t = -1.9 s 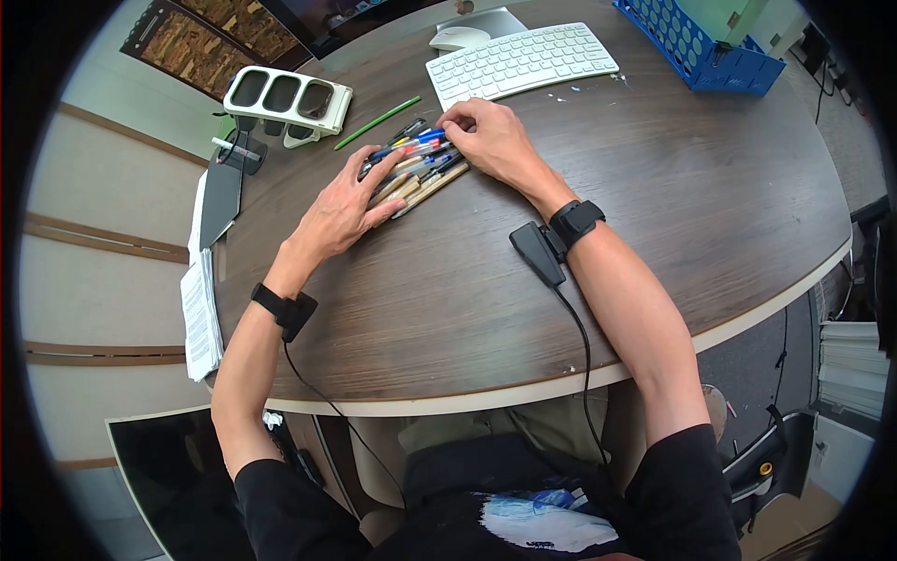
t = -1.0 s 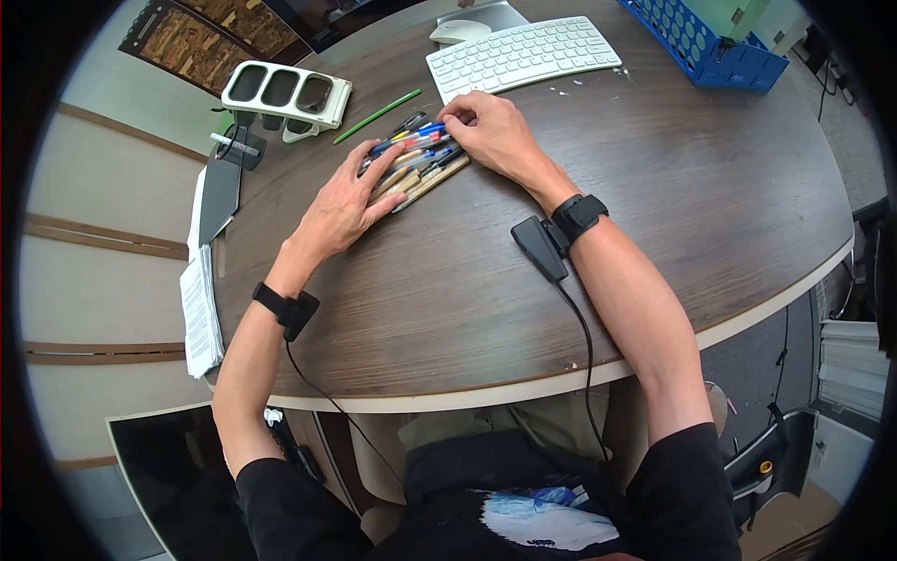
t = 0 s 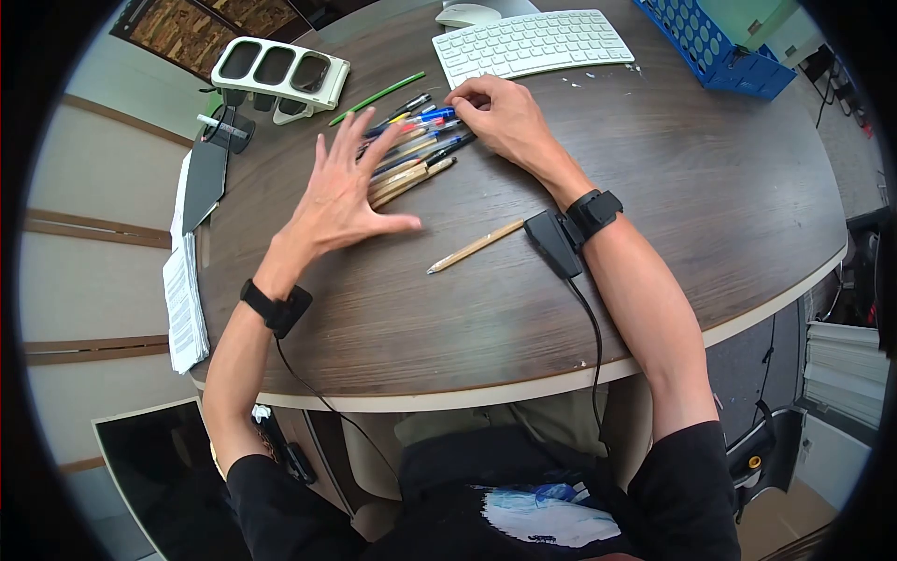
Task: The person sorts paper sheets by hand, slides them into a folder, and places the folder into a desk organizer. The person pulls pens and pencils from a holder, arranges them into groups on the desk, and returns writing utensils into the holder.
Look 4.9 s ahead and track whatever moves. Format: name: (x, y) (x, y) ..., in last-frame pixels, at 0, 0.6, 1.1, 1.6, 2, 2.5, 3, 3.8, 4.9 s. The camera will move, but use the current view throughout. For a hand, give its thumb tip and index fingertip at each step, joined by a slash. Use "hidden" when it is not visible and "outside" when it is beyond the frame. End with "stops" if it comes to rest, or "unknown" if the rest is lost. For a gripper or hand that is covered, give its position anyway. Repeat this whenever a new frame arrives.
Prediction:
bunch of pens and pencils: (409, 151) (409, 151) (409, 151) (393, 141) (407, 130) (421, 132) (450, 152) (449, 160) (425, 159)
red-tipped wooden pencil: (476, 245) (514, 276) (434, 198) (412, 173) (419, 164) (424, 167) (473, 180) (463, 197) (440, 193)
green pencil: (376, 98) (376, 98) (376, 98) (388, 91) hidden hidden hidden (400, 117) hidden
black pen: (448, 147) (448, 147) (448, 147) (448, 147) (448, 147) (446, 133) hidden hidden (436, 169)
left hand: (419, 227)/(406, 131) (483, 300)/(500, 255) (405, 225)/(400, 210) (402, 190)/(380, 95) (393, 188)/(376, 106) (386, 198)/(377, 115) (425, 209)/(411, 125) (426, 215)/(389, 125) (427, 216)/(402, 116)
right hand: (458, 102)/(452, 100) (461, 99)/(454, 96) (468, 89)/(458, 89) (466, 90)/(458, 91) (467, 87)/(462, 89) (467, 90)/(462, 90) (448, 106)/(453, 93) (447, 120)/(453, 108) (447, 105)/(447, 101)

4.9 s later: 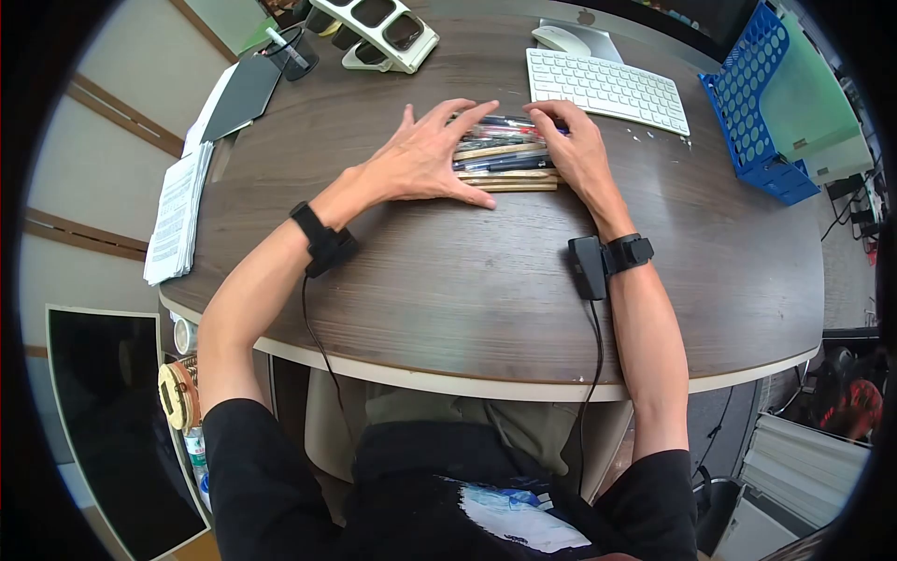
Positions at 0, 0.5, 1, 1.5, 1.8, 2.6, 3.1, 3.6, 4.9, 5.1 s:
bunch of pens and pencils: (505, 153) (482, 157) (458, 153) (441, 164) (441, 179) stops
red-tipped wooden pencil: (516, 188) (491, 195) (477, 197) (448, 214) (433, 260) stops
black pen: (507, 165) (478, 170) (464, 188) (449, 206) (440, 217) (455, 216) (470, 221) (511, 177) (536, 122) (536, 122)
left hand: (483, 205)/(491, 106) (454, 211)/(460, 103) (381, 107)/(401, 91) (377, 102)/(401, 95) (379, 104)/(401, 97) (384, 108)/(405, 99) stops
right hand: (536, 114)/(532, 110) (517, 127)/(503, 114) (472, 157)/(480, 120) (446, 226)/(451, 145) (452, 206)/(473, 148) (486, 235)/(487, 213) (506, 241)/(498, 213) (550, 209)/(553, 199) (515, 182)/(521, 170) (519, 184)/(525, 174)

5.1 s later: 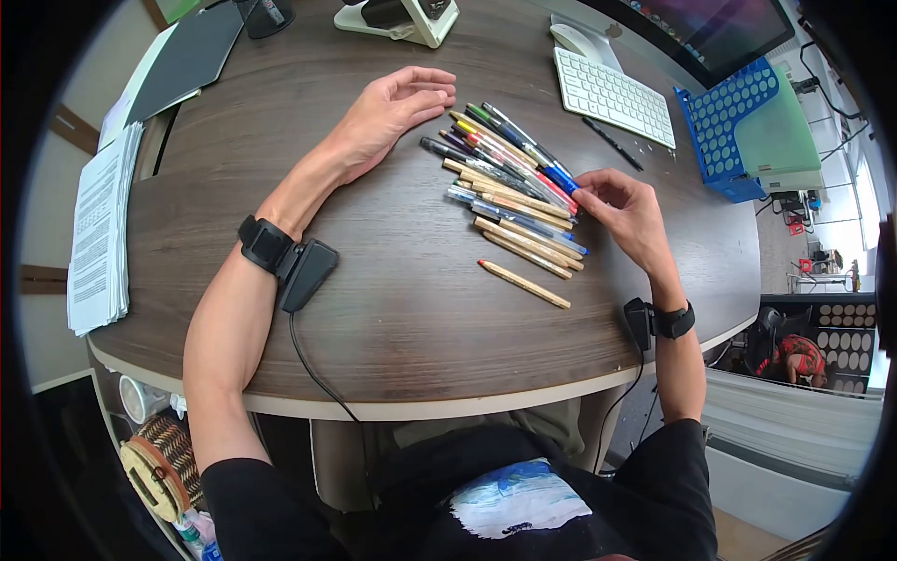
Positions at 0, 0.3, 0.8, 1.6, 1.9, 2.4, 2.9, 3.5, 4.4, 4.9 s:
blue-capped pen: (538, 158) (590, 137) stops
clear pen with dark cap: (527, 137) (527, 137) (523, 137) (574, 138) stops
clear red pen: (530, 171) (530, 171) (530, 171) (530, 171) (521, 169) (578, 138) stops
clear pen with black grip: hidden hidden hidden hidden (513, 175) (513, 175) (523, 179) (563, 141) stops
right hand: (579, 197)/(576, 185) (622, 175)/(622, 167) (564, 174)/(567, 166) (574, 195)/(574, 188) (566, 206)/(566, 197) (617, 179)/(619, 175) (580, 222)/(576, 207) (599, 186)/(603, 176) (568, 245)/(576, 230) (570, 244)/(569, 228)

